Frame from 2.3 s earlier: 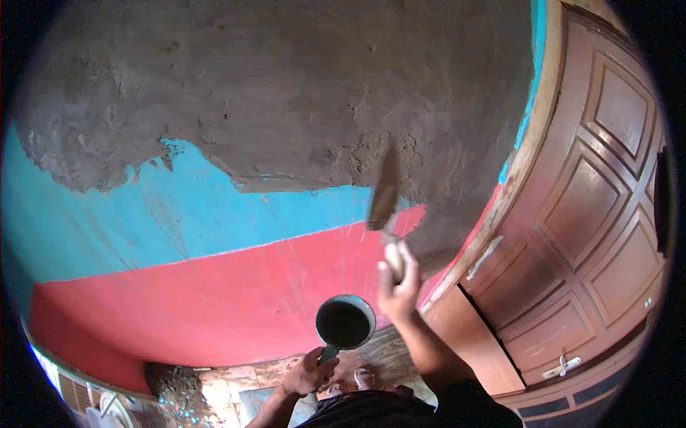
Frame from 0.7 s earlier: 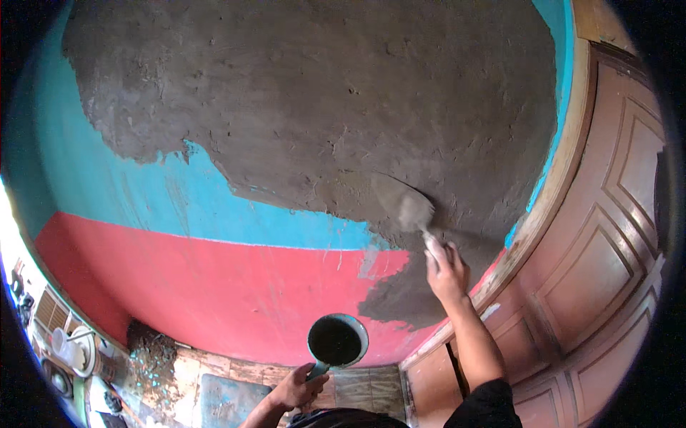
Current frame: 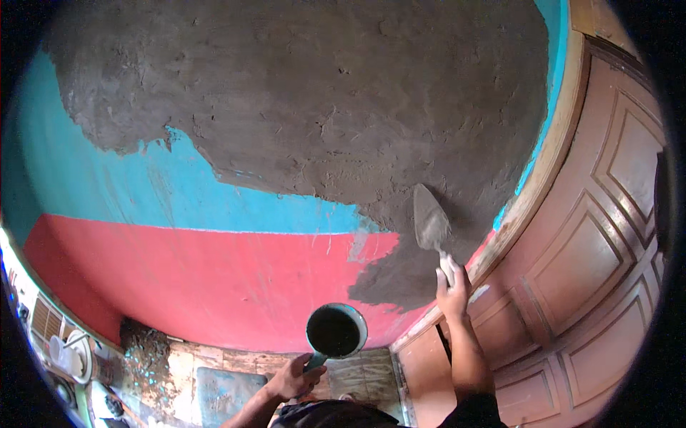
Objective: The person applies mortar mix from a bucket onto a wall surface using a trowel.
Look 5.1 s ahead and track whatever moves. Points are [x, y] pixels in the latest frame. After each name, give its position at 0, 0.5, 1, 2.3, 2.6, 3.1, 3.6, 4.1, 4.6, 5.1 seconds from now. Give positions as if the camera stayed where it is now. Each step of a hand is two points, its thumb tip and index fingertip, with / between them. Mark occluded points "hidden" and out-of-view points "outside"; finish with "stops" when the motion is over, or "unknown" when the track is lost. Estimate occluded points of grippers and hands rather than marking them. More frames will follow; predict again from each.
pointed steel trowel with wooden handle: [433, 228] [376, 343] [375, 349] [387, 302] [391, 293] [386, 294] [417, 231] [408, 196] [372, 182] [392, 203]
small teal mortar bucket with handle: [336, 332] [355, 333] [355, 337] [350, 290] [351, 289] [346, 288] [360, 277] [333, 310] [331, 320] [326, 322]
left hand: [325, 369]/[318, 372] [334, 370]/[332, 356] [335, 371]/[332, 360] [337, 326]/[331, 329] [338, 325]/[332, 328] [334, 325]/[330, 329] [346, 312]/[346, 316] [321, 348]/[316, 352] [318, 356]/[314, 361] [316, 360]/[311, 363]
right hand: [440, 271]/[450, 258] [415, 353]/[415, 340] [406, 352]/[408, 354] [417, 332]/[403, 332] [422, 325]/[408, 324] [416, 329]/[403, 326] [432, 287]/[432, 270] [440, 240]/[434, 233] [405, 225]/[404, 212] [425, 242]/[426, 230]

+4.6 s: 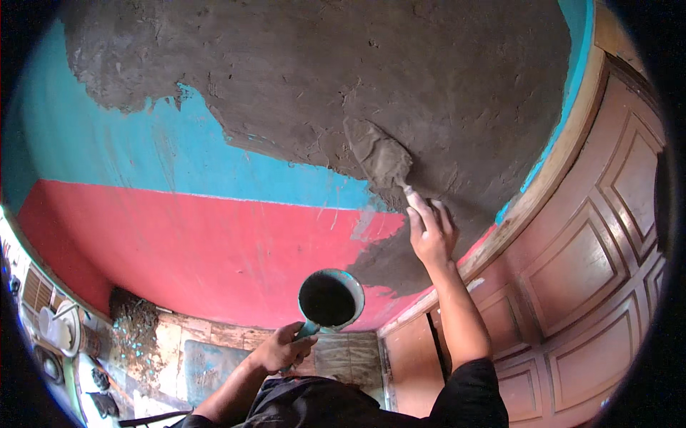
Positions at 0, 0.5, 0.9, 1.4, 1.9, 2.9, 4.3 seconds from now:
pointed steel trowel with wooden handle: [387, 162] [403, 186] [432, 206] [369, 226] [363, 308] [341, 334] [399, 274]
small teal mortar bucket with handle: [330, 301] [325, 302] [332, 301] [332, 298] [343, 305] [327, 319] [364, 254]
left hand: [315, 337]/[310, 342] [312, 342]/[306, 344] [316, 339]/[312, 342] [317, 337]/[312, 339] [328, 339]/[321, 337] [305, 352]/[302, 340] [352, 297]/[346, 301]
right hand: [416, 209]/[416, 196] [432, 229]/[436, 217] [455, 244]/[457, 235] [417, 253]/[418, 238] [397, 315]/[391, 311] [369, 323]/[375, 322] [435, 292]/[421, 305]

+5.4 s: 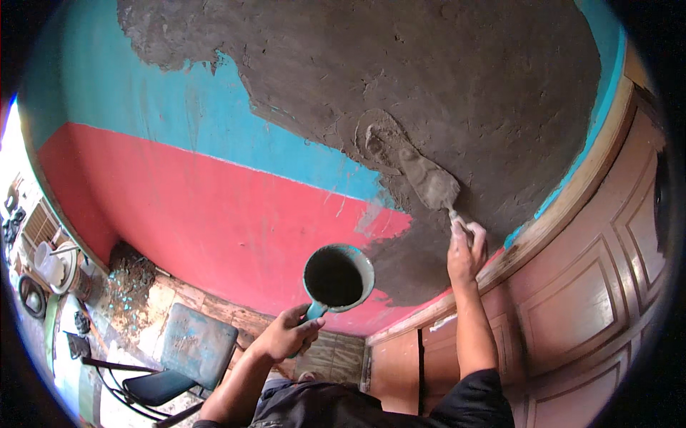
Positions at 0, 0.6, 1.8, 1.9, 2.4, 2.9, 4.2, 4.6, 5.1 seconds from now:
pointed steel trowel with wooden handle: [436, 187] [415, 184] [398, 163] [415, 169] [385, 158] [386, 161] [365, 162] [379, 180] [411, 209]
small teal mortar bucket with handle: [338, 278] [317, 293] [324, 302] [323, 303] [324, 300] [299, 289] [271, 281] [274, 283] [279, 286]
left hand: [324, 319]/[321, 320] [299, 333]/[295, 335] [302, 341]/[300, 340] [301, 341]/[299, 341] [298, 336]/[294, 336] [271, 319]/[266, 321] [235, 302]/[234, 303] unknown
right hand: [457, 229]/[458, 223] [440, 225]/[439, 214] [422, 213]/[421, 201] [432, 222]/[433, 210] [403, 217]/[406, 201] [389, 223]/[396, 209] [354, 222]/[363, 210] [357, 229]/[365, 223] [378, 253]/[390, 253]

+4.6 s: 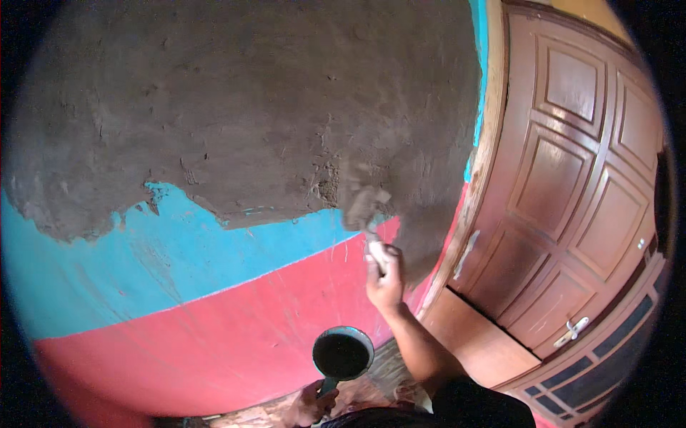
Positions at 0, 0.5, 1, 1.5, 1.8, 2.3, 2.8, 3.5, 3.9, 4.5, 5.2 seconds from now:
pointed steel trowel with wooden handle: [364, 208] [401, 211] [411, 216] [405, 212] [365, 214] [401, 216] [408, 219] [420, 233] [430, 296] [475, 330] [533, 338]
small teal mortar bucket with handle: [344, 349] [348, 348] [346, 347] [335, 349] [339, 353] [341, 351] [343, 345] [364, 334] [405, 313] [462, 309] [472, 296]
right hand: [376, 257]/[382, 248] [403, 261]/[412, 254] [402, 260]/[411, 255] [400, 256]/[407, 250] [374, 266]/[382, 255] [393, 263]/[402, 256] [402, 260]/[410, 254] [424, 273]/[433, 264] [455, 323]/[454, 317] [490, 355]/[487, 357] [530, 369]/[527, 368]

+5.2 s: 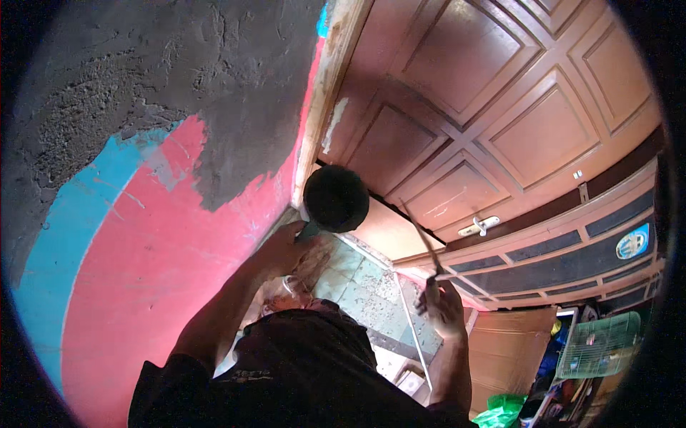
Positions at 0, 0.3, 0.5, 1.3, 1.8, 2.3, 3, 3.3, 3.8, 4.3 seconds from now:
pointed steel trowel with wooden handle: [431, 250] [390, 206] [363, 196] [372, 207] [387, 233] [346, 238] [334, 259] [336, 252] [333, 203] [228, 112]
small teal mortar bucket with handle: [336, 199] [328, 207] [316, 209] [311, 221] [286, 225] [293, 243] [287, 243] [288, 236] [276, 234] [237, 256]
left hand: [317, 240]/[314, 239] [304, 250]/[303, 244] [293, 255]/[293, 249] [293, 267]/[290, 257] [279, 275]/[276, 264] [297, 287]/[284, 274] [292, 289]/[279, 277] [294, 283]/[282, 269] [269, 275]/[265, 270] [248, 303]/[244, 298]
right hand: [431, 293]/[427, 286] [417, 255]/[393, 255] [385, 242]/[382, 230] [406, 246]/[404, 246] [419, 270]/[423, 253] [404, 252]/[396, 231] [368, 243]/[369, 236] [383, 245]/[379, 247] [372, 224]/[355, 230] [270, 169]/[261, 149]

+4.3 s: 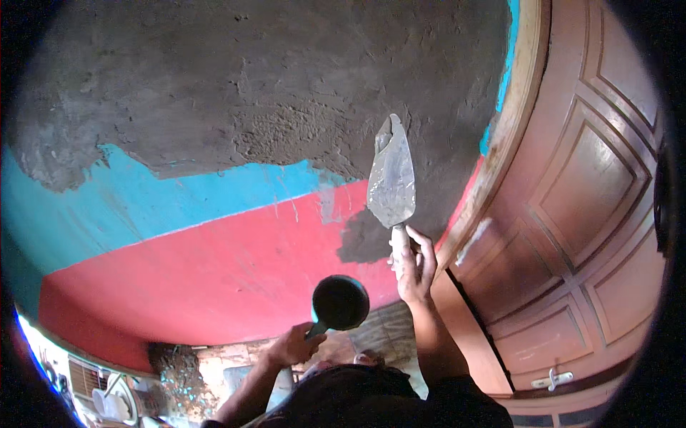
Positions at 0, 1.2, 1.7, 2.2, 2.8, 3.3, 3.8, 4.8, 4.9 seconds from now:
pointed steel trowel with wooden handle: [392, 190] [397, 151] [386, 164] [385, 166] [350, 200] [308, 150] [311, 155] [404, 205] [383, 190]
small teal mortar bucket with handle: [340, 303] [305, 319] [307, 317] [307, 316] [305, 307] [296, 310] [283, 303] [284, 297] [283, 298]
left hand: [321, 339]/[321, 335] [298, 353]/[298, 355] [299, 349]/[298, 352] [285, 345]/[293, 341] [301, 342]/[299, 349] [290, 344]/[288, 350] [269, 334]/[267, 339] [260, 331]/[268, 324] [263, 328]/[269, 322]
right hand: [405, 246]/[405, 229] [395, 207]/[407, 189] [384, 215]/[395, 197] [380, 215]/[392, 198] [360, 241]/[369, 224] [333, 212]/[333, 188] [331, 217]/[334, 198] [386, 241]/[393, 233] [375, 231]/[384, 220]

